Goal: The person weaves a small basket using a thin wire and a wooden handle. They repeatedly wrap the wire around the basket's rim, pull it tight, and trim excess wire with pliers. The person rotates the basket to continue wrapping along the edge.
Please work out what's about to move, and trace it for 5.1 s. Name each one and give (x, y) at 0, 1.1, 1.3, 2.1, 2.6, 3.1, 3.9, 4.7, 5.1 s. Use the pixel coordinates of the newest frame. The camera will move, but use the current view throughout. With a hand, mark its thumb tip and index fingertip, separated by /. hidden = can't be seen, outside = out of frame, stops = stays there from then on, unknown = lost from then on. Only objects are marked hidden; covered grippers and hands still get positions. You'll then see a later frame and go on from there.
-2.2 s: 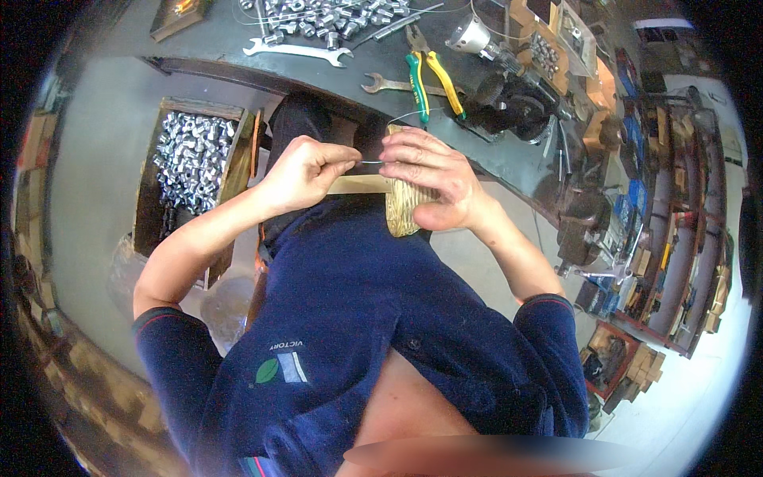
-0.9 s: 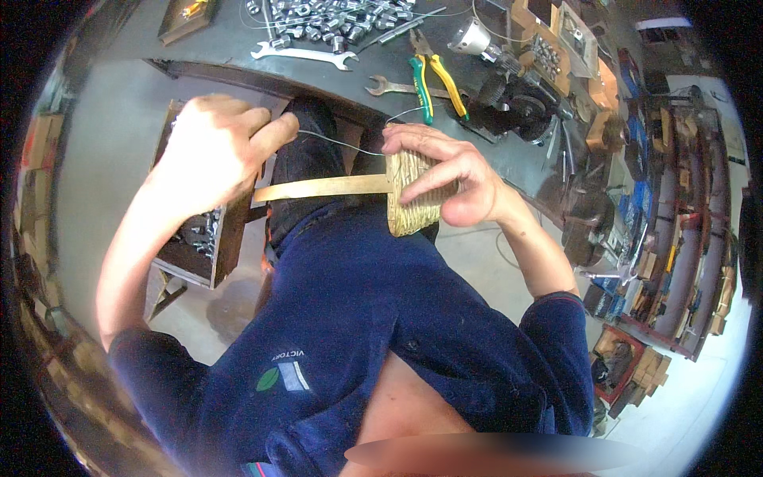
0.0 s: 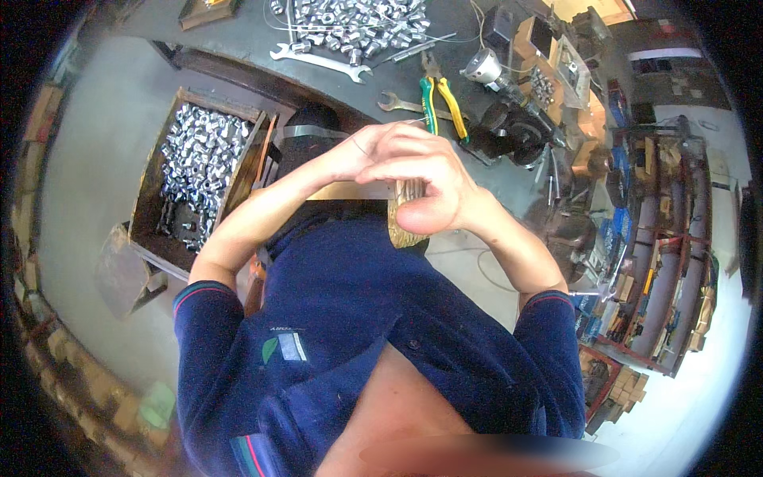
woven bamboo basket with long handle: (405, 194) (410, 43) (403, 32) (398, 55) (395, 66) (398, 71) (400, 81) (392, 119) (391, 123)
thin metal wire: (358, 145) (574, 44) (511, 85) (461, 94) (451, 105) (450, 109) (434, 114) (438, 102) (405, 87)
left hand: (404, 166)/(418, 127) (345, 57)/outside (334, 46)/outside (341, 71)/(360, 8) (341, 74)/(365, 21) (348, 76)/(370, 26) (347, 85)/(384, 42) (354, 90)/(375, 69) (352, 98)/(362, 76)
right hand: (403, 215)/(372, 177) (621, 69)/(616, 27) (539, 61)/(551, 46) (499, 147)/(512, 130) (484, 146)/(495, 132) (486, 141)/(499, 131) (456, 151)/(465, 140) (447, 119)/(453, 110) (450, 98)/(434, 67)

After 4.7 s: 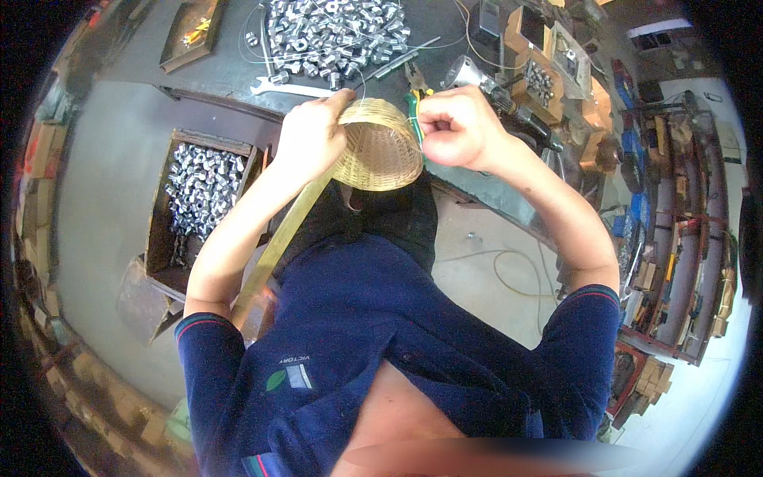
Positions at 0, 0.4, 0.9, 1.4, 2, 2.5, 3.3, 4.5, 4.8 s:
woven bamboo basket with long handle: (376, 145) (376, 148) (356, 131) (340, 128) (346, 137) (356, 137) (350, 118) (333, 117) (327, 120)
thin metal wire: (416, 125) (377, 116) (351, 101) (328, 103) (330, 109) (325, 159) (307, 149) (302, 154) (292, 150)
left hand: (333, 121)/(351, 95) (333, 128)/(341, 102) (317, 118)/(316, 94) (325, 117)/(321, 110) (321, 134)/(332, 114) (299, 204)/(310, 190) (286, 176)/(299, 178) stops
right hand: (427, 142)/(434, 131) (427, 120)/(405, 89) (374, 157)/(366, 122) (360, 141)/(364, 113) (364, 145)/(364, 113) (372, 133)/(377, 115) (393, 117)/(363, 109) (405, 124)/(381, 115) (398, 135)/(372, 123)

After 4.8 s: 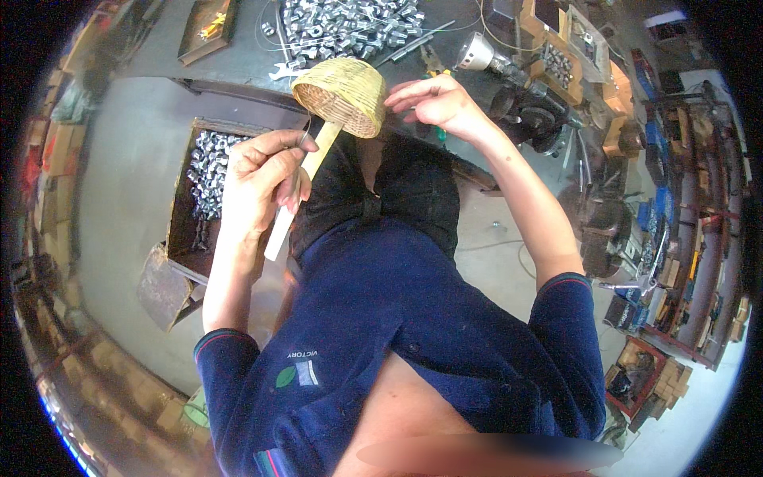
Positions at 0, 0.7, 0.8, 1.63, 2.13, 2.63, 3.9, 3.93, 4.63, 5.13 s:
woven bamboo basket with long handle: (341, 95) (333, 94) (342, 73) (354, 81) (396, 110) (370, 107) (353, 117) (351, 116) (351, 120) (360, 129)
thin metal wire: (308, 125) (299, 126) (306, 114) (328, 68) (357, 47) (355, 28) (392, 115) (387, 115) (391, 146) (363, 130)
left hand: (298, 149)/(315, 149) (294, 144)/(312, 140) (295, 139)/(314, 134) (280, 116)/(288, 99) (356, 96)/(354, 79) (322, 87)/(317, 82) (312, 118)/(326, 85) (310, 118)/(324, 85) (322, 145)/(336, 103) (337, 154)/(354, 113)
right hand: (415, 113)/(389, 103) (385, 154)/(360, 114) (393, 138)/(378, 92) (384, 137)/(359, 134) (393, 15)/(407, 33) outside (412, 121)/(408, 93) (415, 131)/(410, 103) (435, 165)/(431, 143) (431, 180)/(429, 157)

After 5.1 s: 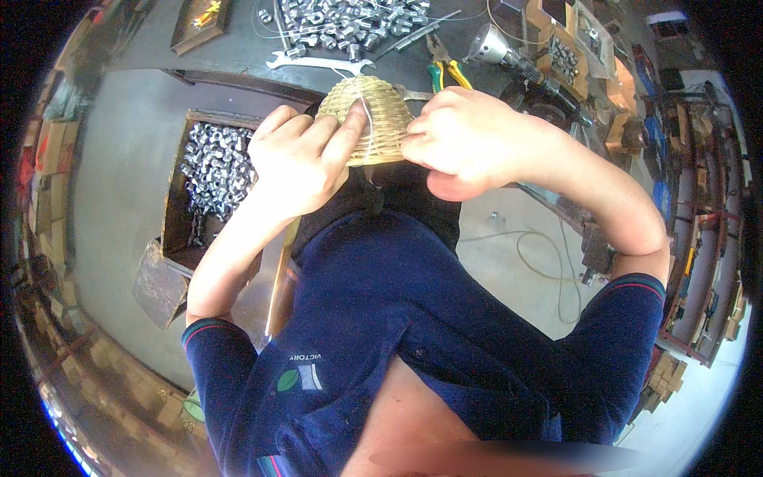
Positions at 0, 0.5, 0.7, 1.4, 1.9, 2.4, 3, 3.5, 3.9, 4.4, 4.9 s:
woven bamboo basket with long handle: (367, 122) (383, 151) (386, 161) (392, 161) (397, 173) (387, 170) (383, 182) (376, 180) stops
thin metal wire: (370, 123) (376, 97) (375, 92) (375, 108) (374, 124) (388, 120) (377, 127) (372, 128) (372, 128) (375, 134) (380, 174)
left hand: (342, 148)/(361, 105) (363, 123)/(372, 102) (371, 131)/(377, 111) (368, 131)/(372, 113) (372, 142)/(373, 124) (361, 144)/(363, 126) (360, 165)/(356, 148) (383, 184)/(384, 167) (388, 164)/(397, 158) (390, 177)/(400, 170) (373, 193)/(378, 187)
right hand: (441, 177)/(439, 152) (408, 136)/(427, 110) (405, 143)/(412, 125) (397, 123)/(398, 116) (389, 129)/(396, 120) (391, 169)/(401, 105) (391, 169)/(396, 136) (387, 172)/(381, 138) (389, 185)/(382, 139) (406, 191)/(404, 136) (392, 194)/(385, 177)

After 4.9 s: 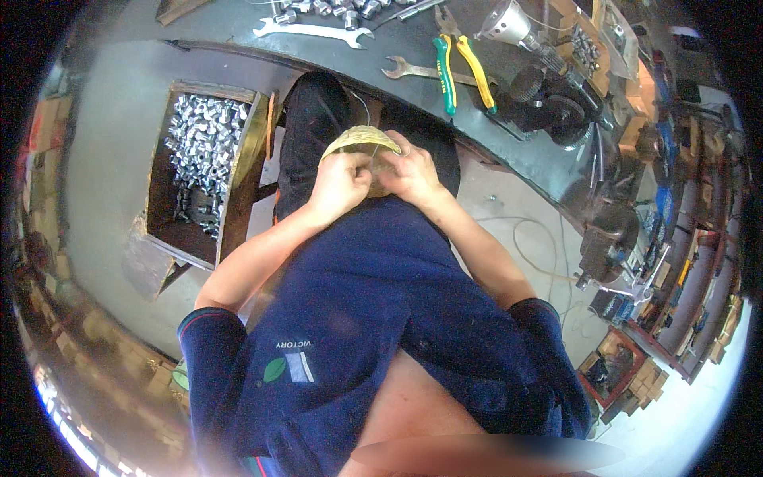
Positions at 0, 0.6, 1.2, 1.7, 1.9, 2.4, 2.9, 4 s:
woven bamboo basket with long handle: (365, 155) (354, 163) (358, 147) (350, 159) (355, 162) (363, 159) (363, 157) (368, 166)
thin metal wire: (373, 153) (345, 169) (347, 119) (346, 110) (342, 107) (337, 116) (372, 108) (388, 125)
left hand: (364, 173)/(370, 166) (322, 204)/(333, 194) (318, 156)/(326, 145) (318, 135)/(325, 122) (340, 144)/(341, 117) (344, 134)/(337, 122) (354, 141)/(340, 123) (370, 165)/(355, 137)
right hand: (385, 174)/(379, 155) (375, 158)/(373, 151) (383, 167)/(372, 141) (357, 183)/(337, 151) (355, 184)/(333, 153) (372, 142)/(345, 129) (414, 80)/(381, 87) (420, 100)/(389, 98)

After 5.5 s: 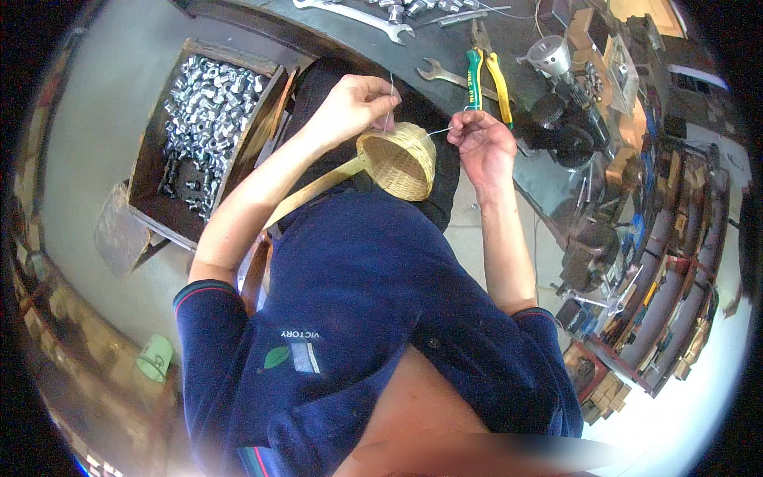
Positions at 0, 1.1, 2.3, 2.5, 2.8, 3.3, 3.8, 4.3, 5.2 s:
thin metal wire: (438, 131) (445, 123) (439, 123) (441, 124) (440, 123) (424, 118) (432, 118) stops
left hand: (397, 101)/(399, 104) (362, 127)/(379, 118) (378, 136)/(379, 137) (380, 136)/(380, 137) (384, 141)/(380, 140) (376, 135)/(371, 139) (378, 138)/(372, 138) (379, 140)/(373, 138) (384, 137)/(380, 132)
right hand: (493, 123)/(461, 115) (405, 191)/(396, 162) (403, 192)/(395, 164) (405, 191)/(395, 164) (403, 191)/(393, 164) (391, 189)/(382, 161) stops

